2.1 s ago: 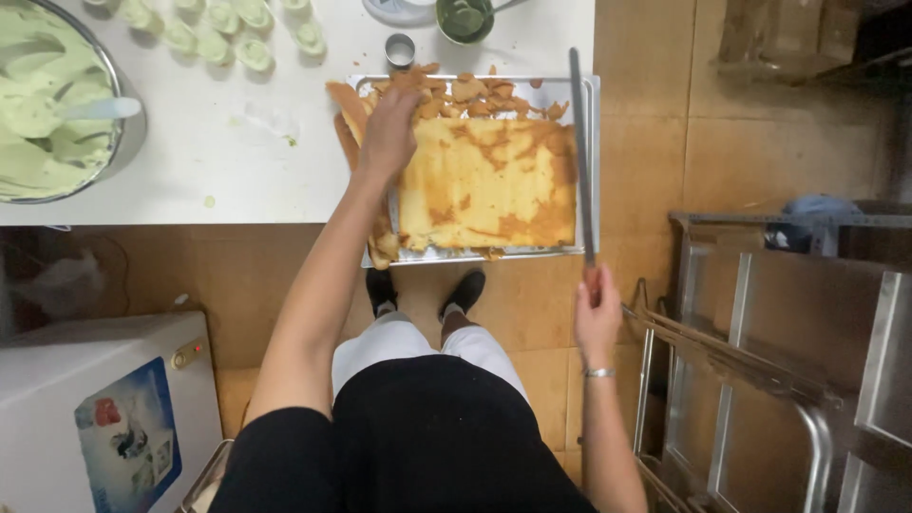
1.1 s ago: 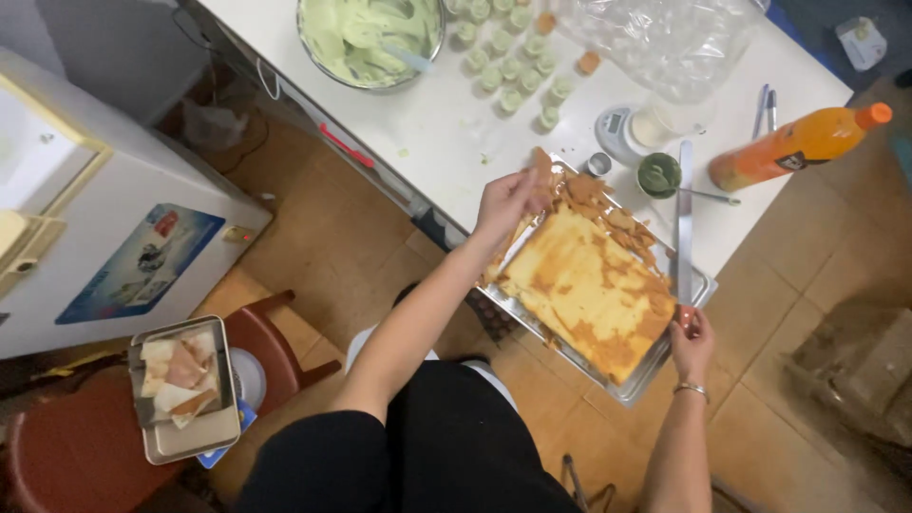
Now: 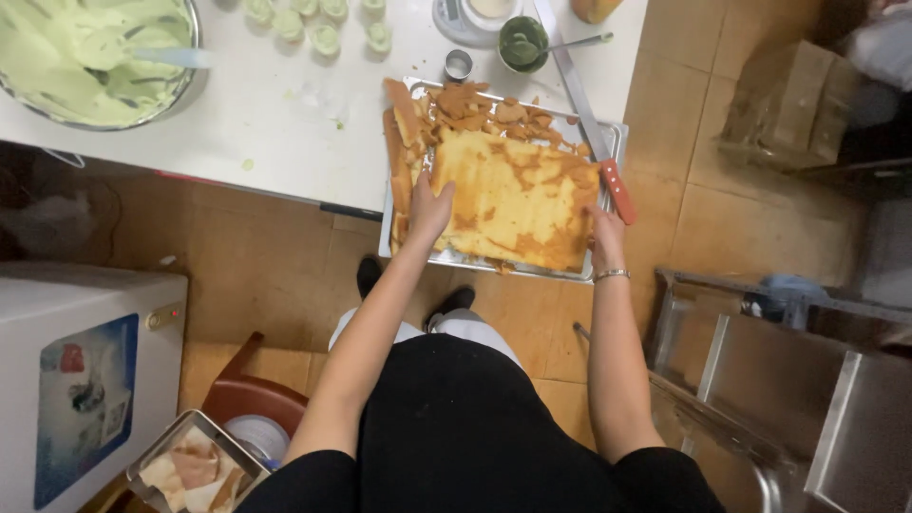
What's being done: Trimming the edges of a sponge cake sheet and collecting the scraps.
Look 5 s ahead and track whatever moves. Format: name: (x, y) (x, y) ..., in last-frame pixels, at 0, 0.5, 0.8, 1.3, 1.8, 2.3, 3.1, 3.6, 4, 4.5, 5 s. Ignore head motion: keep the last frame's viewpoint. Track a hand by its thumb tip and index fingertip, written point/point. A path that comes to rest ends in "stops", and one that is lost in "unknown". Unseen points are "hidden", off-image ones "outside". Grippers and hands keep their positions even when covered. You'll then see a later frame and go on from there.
sponge cake sheet: (513, 200) (519, 202) (532, 198) (553, 185) (545, 190) (560, 190) stops
bunch of cake crust trimmings: (432, 117) (432, 117) (432, 117) (432, 117) (432, 117) (433, 126) (438, 151) (433, 175) (463, 166) (498, 142) (535, 151)
left hand: (450, 183)/(427, 169) (463, 177)/(446, 169) (473, 183)/(463, 166) (495, 210)/(496, 188) (448, 263)/(461, 248) (426, 209)/(420, 178) (428, 172)/(404, 135) (421, 215)/(405, 191) (432, 196)/(414, 174) (459, 167)/(458, 133) (438, 238)/(430, 177)
right hand: (591, 204)/(588, 207) (578, 196)/(577, 192) (581, 195)/(589, 183) (604, 190)/(609, 183) (609, 202)/(633, 193) (530, 81)/(547, 89) (410, 133)/(423, 75) (413, 149)/(422, 124) (442, 142)/(457, 122) (459, 132)/(466, 113) (516, 133)/(523, 117)

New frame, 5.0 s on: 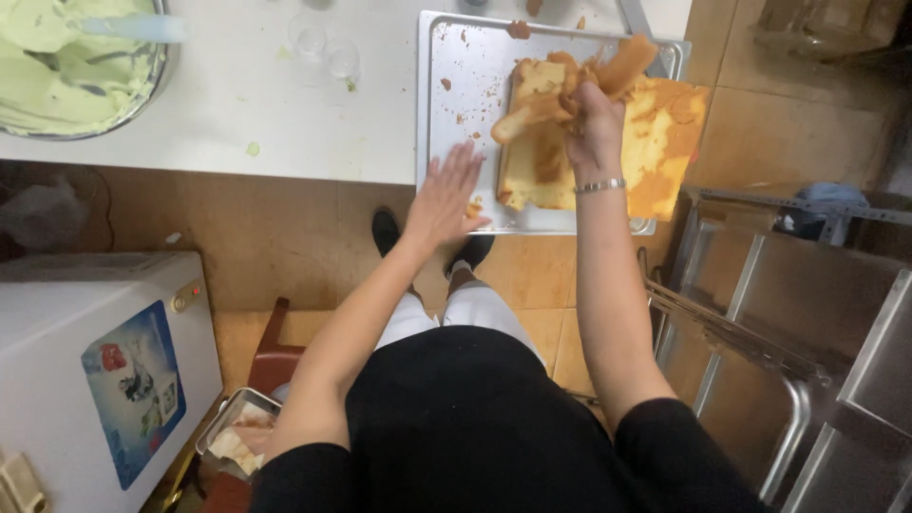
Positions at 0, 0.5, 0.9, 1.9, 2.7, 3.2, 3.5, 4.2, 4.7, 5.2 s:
bunch of cake crust trimmings: (573, 94) (634, 159) (653, 139) (637, 122) (632, 120) (633, 124) (633, 119) (625, 126) (618, 128) (542, 137)
small handful of cake crumbs: hidden hidden (484, 91) (512, 79) (550, 53) (559, 46) (559, 46) (545, 35) (513, 77) (417, 176)
left hand: (486, 220)/(472, 153) (518, 87)/(522, 57) (622, 65)/(621, 60) (526, 54)/(544, 49) (524, 71)/(529, 36) (550, 49)/(554, 37) (527, 45)/(527, 45) (508, 99)/(510, 76) (508, 97)/(501, 92) (438, 144)/(437, 161)
right hand: (575, 92)/(581, 69) (651, 153)/(651, 134) (669, 138)/(662, 118) (646, 116)/(634, 101) (646, 113)/(634, 100) (647, 112)/(631, 100) (650, 110)/(632, 100) (644, 111)/(626, 101) (642, 109)/(616, 101) (559, 118)/(533, 111)

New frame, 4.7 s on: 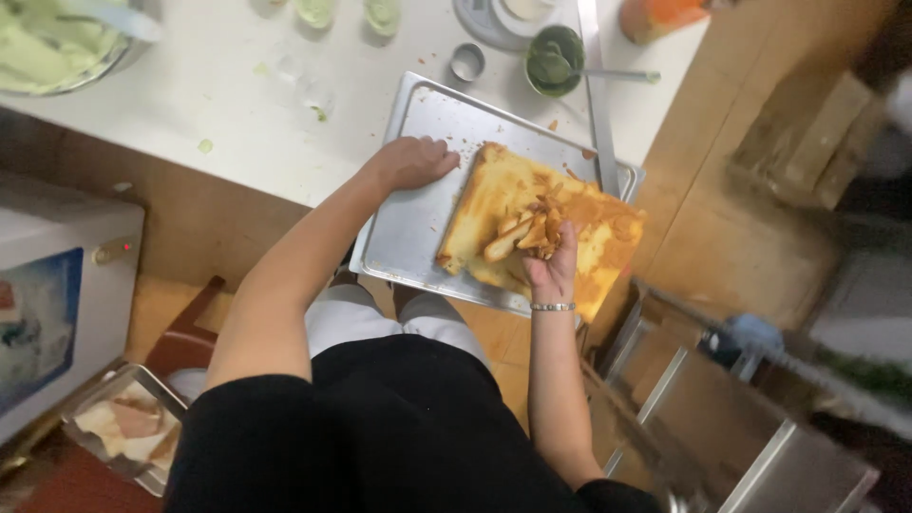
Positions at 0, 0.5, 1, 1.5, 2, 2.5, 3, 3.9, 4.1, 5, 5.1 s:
sponge cake sheet: (539, 232) (539, 232) (539, 232) (539, 232) (539, 232) (539, 232) (539, 232) (539, 232) (539, 232) (568, 214) (565, 211)
bunch of cake crust trimmings: (539, 231) (459, 217) outside outside outside outside outside hidden hidden hidden hidden
small handful of cake crumbs: (430, 160) (308, 223) outside outside outside hidden hidden hidden hidden hidden hidden
left hand: (446, 167)/(441, 161) (362, 191)/(358, 206) outside outside outside outside outside (51, 170)/(63, 137) (365, 246)/(377, 234) (515, 192)/(500, 192) (521, 189)/(502, 190)
right hand: (564, 220)/(547, 204) (476, 206)/(460, 190) outside outside outside outside outside (193, 206)/(201, 196) (471, 224)/(487, 213) (631, 251)/(633, 256) (622, 248)/(627, 255)

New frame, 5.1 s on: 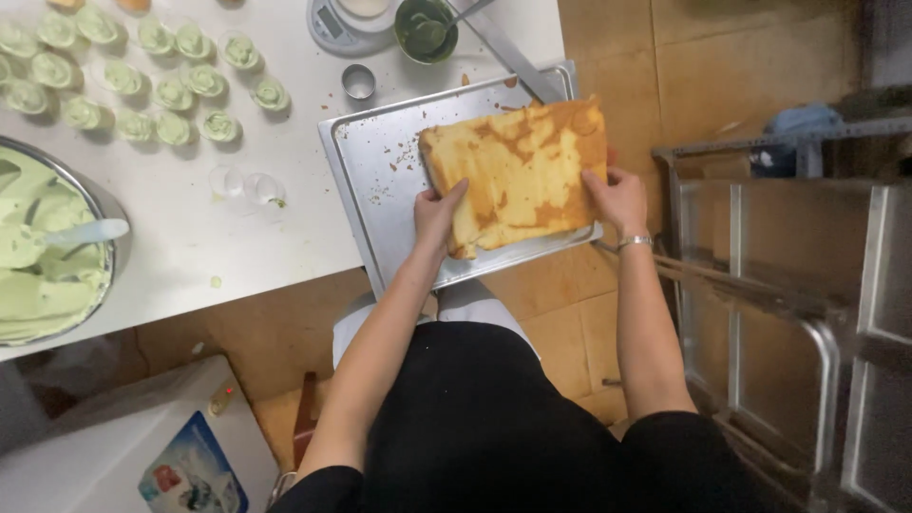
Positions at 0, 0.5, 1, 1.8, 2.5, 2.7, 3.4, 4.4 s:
sponge cake sheet: (516, 175) (510, 183) (474, 201) (480, 179) stops
few bits of cake crust: hidden (436, 131) (436, 131) (451, 133) (437, 140) (426, 175) (453, 214) hidden
left hand: (464, 186)/(451, 195) (469, 206)/(459, 187) (422, 220)/(417, 207) (444, 138)/(437, 130) (442, 131)/(443, 123) (413, 154)/(424, 160) (438, 202)/(449, 204) outside
right hand: (585, 175)/(596, 176) (573, 178)/(576, 176) (569, 149)/(576, 151) (548, 101)/(553, 99) (527, 89)/(538, 90) (524, 85)/(532, 84) (508, 92)/(517, 93) outside

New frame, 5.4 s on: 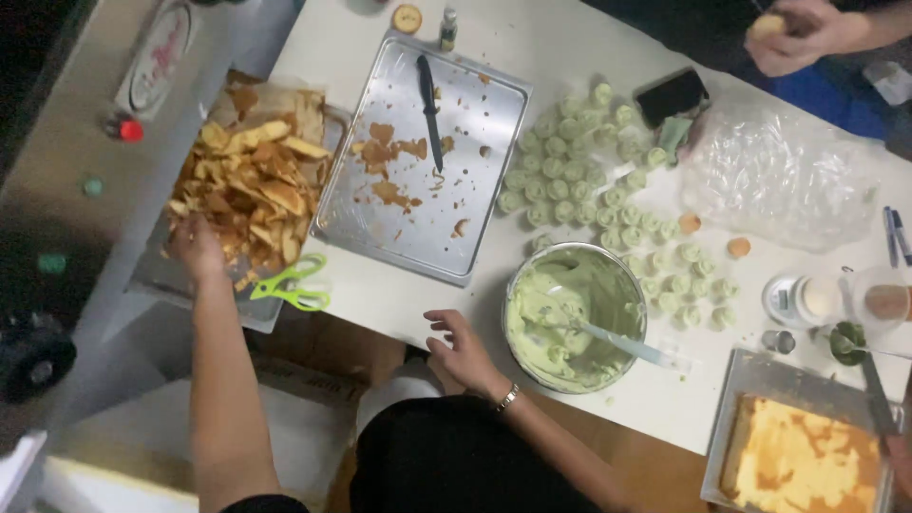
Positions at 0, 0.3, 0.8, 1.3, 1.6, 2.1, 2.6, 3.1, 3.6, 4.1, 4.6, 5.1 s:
metal baking tray with crumbs: (423, 160) (423, 160) (400, 119) (405, 135) (407, 142) (411, 147) (426, 158) (439, 159) (421, 155) (425, 159) (405, 159) (422, 160)
metal tray heaped with cake scraps: (245, 200) (245, 200) (245, 200) (213, 152) (218, 159) (254, 148) (217, 148) stops
small black-handled knife: (430, 111) (430, 111) (430, 111) (430, 111) (430, 111) (430, 111) (430, 111) (371, 72) (245, 185) (245, 222) outside outside
left hand: (185, 211)/(183, 214) (155, 148)/(151, 149) (130, 217)/(112, 216) (194, 266)/(173, 258) (199, 273)/(167, 265) (280, 285)/(261, 273) (346, 88)/(336, 94) (351, 80)/(341, 67) (241, 197)/(235, 194) (270, 239)/(270, 222) (432, 249)/(444, 184) (333, 178)/(325, 143)
right hand: (432, 340)/(428, 321) (414, 269)/(416, 256) (428, 233)/(453, 218) (442, 230)/(450, 216) (448, 234)/(447, 212) (453, 255)/(455, 226) (460, 261)/(459, 232) (465, 256)/(463, 226) (447, 234)/(450, 206) (445, 235)/(447, 206) (429, 242)/(433, 209) (434, 250)/(442, 216)

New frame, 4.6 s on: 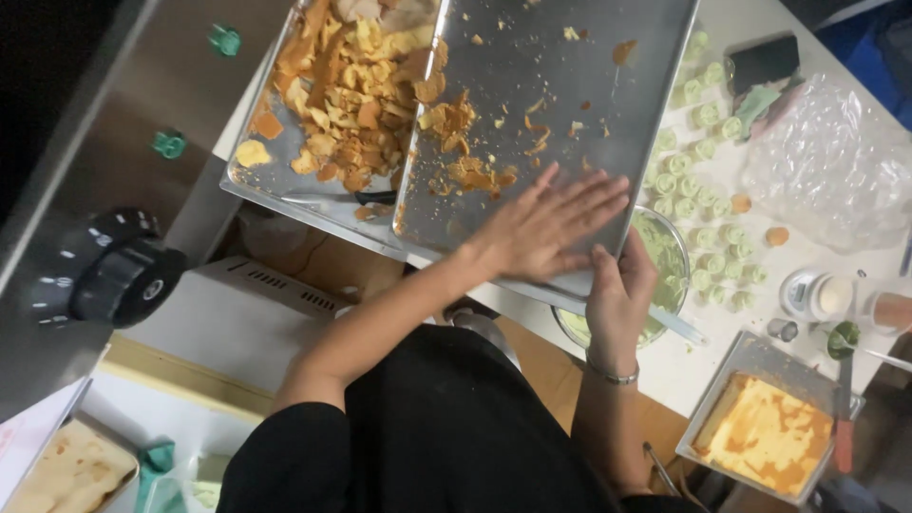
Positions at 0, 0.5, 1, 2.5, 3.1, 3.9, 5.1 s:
metal baking tray with crumbs: (542, 128) (563, 135) (542, 136) (534, 140) (555, 127) (574, 105) (605, 58)
left hand: (599, 256)/(623, 187) (465, 140)/(461, 97) (626, 175)/(645, 119) outside (444, 30)/(443, 17) (455, 62)/(452, 25) (477, 194)/(459, 173)
right hand: (600, 250)/(606, 212) (607, 261)/(617, 224) (595, 273)/(604, 238) (584, 292)/(595, 256) (604, 287)/(615, 256) (582, 265)/(599, 232) (572, 240)/(584, 217)

